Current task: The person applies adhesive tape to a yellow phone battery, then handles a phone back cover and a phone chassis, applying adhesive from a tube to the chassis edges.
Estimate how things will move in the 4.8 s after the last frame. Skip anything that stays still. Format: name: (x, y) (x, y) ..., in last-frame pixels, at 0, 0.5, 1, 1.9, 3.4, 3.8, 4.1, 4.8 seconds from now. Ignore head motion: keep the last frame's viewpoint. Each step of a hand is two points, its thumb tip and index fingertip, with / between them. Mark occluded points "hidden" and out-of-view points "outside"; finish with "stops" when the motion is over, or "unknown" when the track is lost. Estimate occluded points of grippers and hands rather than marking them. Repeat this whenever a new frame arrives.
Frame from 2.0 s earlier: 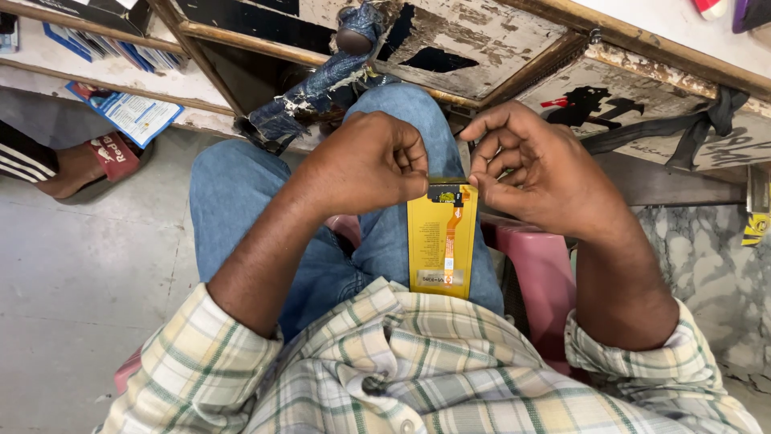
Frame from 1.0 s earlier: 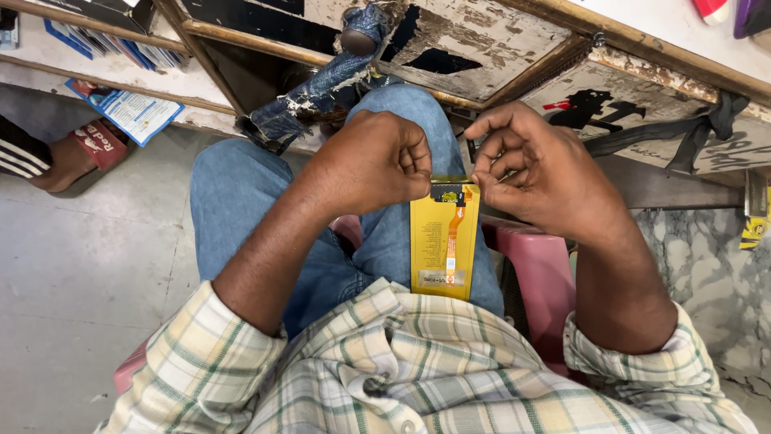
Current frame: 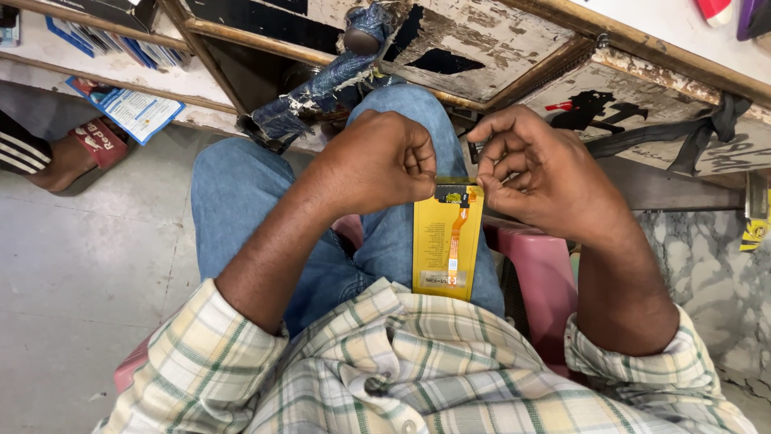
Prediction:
left hand: (428, 192)/(422, 179) (426, 187)/(424, 178) (425, 186)/(425, 177) (426, 186)/(425, 176) (426, 194)/(420, 182) (427, 193)/(421, 181) (425, 192)/(422, 180) (453, 173)/(437, 180)
right hand: (481, 184)/(479, 135) (483, 185)/(480, 138) (486, 180)/(480, 138) (488, 178)/(487, 136) (488, 181)/(469, 146) (488, 186)/(467, 152) (479, 193)/(462, 168) (481, 199)/(466, 183)

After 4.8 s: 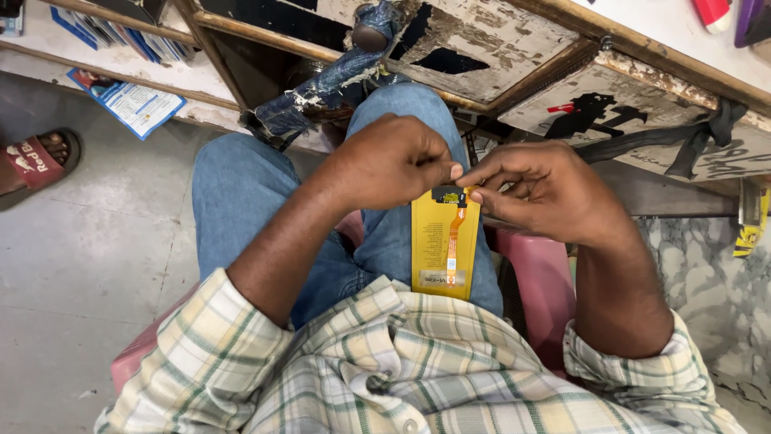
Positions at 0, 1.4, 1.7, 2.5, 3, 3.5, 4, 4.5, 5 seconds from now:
left hand: (454, 172)/(437, 180) (445, 206)/(452, 194) (445, 206)/(454, 194) (429, 211)/(463, 199) (438, 205)/(445, 195) (440, 206)/(449, 196) (465, 207)/(455, 202) stops
right hand: (480, 199)/(466, 183) (481, 206)/(470, 189) (479, 206)/(472, 191) (474, 211)/(474, 197) (476, 213)/(475, 197) (478, 210)/(474, 195) (482, 210)/(479, 196) (485, 215)/(480, 196) (489, 214)/(481, 197)

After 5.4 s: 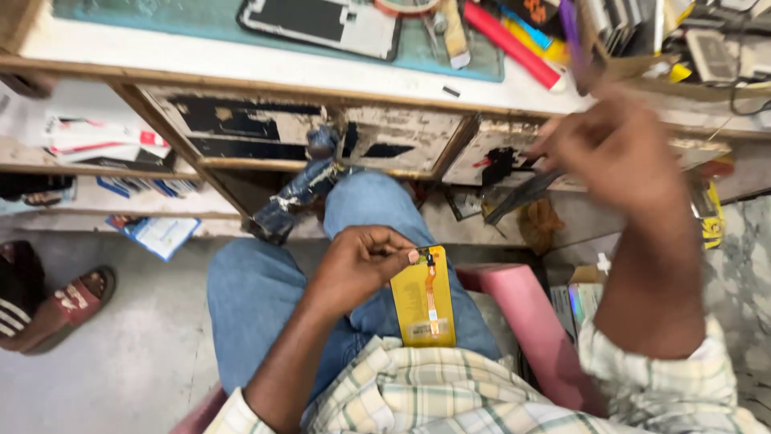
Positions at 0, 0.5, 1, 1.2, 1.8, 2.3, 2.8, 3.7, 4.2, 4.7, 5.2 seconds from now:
left hand: (414, 255)/(417, 253) (416, 254)/(420, 251) (418, 253)/(421, 250) (422, 252)/(424, 249) (421, 249)/(423, 245) (413, 231)/(413, 228) (419, 237)/(419, 236) (424, 243)/(423, 239) (423, 241)/(422, 237) stops
right hand: (558, 132)/(557, 121) outside outside outside (513, 174)/(432, 65) (445, 233)/(430, 207) (436, 229)/(429, 231) (440, 234)/(430, 234) (443, 229)/(431, 230) (444, 232)/(433, 234) (446, 234)/(431, 233)

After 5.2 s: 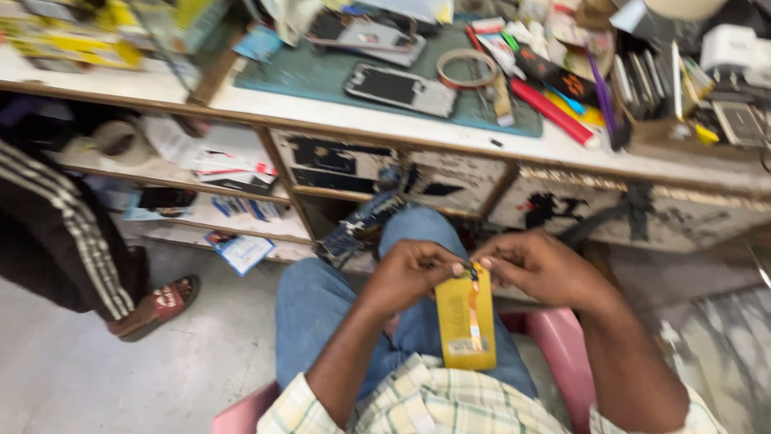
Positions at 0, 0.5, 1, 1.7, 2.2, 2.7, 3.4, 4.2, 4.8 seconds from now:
yellow phone battery with orange flex cable: (465, 316) (464, 308) (459, 301) (455, 299) stops
left hand: (460, 267)/(462, 268) (450, 262)/(457, 259) (450, 257)/(456, 256) stops
right hand: (486, 265)/(473, 264) (489, 260)/(474, 258) (489, 254)/(473, 254) stops

